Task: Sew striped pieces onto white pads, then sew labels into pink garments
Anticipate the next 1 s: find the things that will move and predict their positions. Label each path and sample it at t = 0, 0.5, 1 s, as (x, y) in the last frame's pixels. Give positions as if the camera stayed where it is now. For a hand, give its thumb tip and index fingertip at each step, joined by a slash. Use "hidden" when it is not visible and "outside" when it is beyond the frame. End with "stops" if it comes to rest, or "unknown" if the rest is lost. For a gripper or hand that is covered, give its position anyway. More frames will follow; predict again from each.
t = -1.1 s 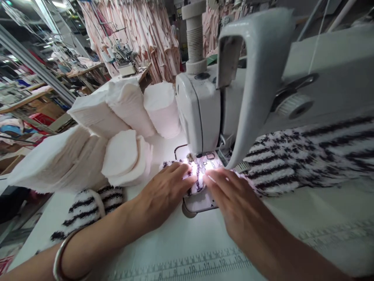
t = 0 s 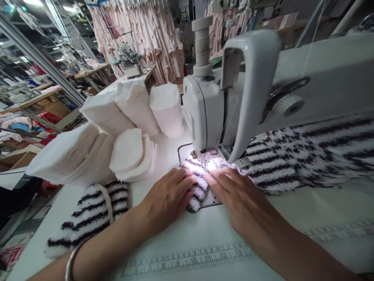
left hand: (189, 193)/(198, 187) (199, 197)/(205, 192) (199, 200)/(205, 202)
right hand: (225, 191)/(206, 183) (252, 207)/(220, 189) (257, 219)/(222, 196)

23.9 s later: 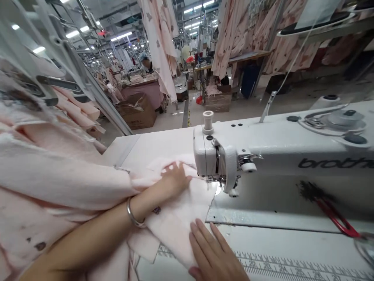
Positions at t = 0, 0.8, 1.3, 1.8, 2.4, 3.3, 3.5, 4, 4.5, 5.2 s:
pink fleece garment with bear print: (158, 205) (131, 216) (131, 216) (131, 216) (131, 216) (157, 203) stops
small white printed label: hidden hidden hidden (206, 242) (213, 230) (214, 206) stops
left hand: (189, 176)/(185, 168) (175, 167)/(169, 152) (92, 90)/(103, 93) (198, 254)/outside (214, 226)/(206, 228) (213, 201)/(210, 204) (213, 202)/(211, 208) (212, 202)/(210, 208) (212, 203)/(210, 207) (210, 203)/(211, 200)

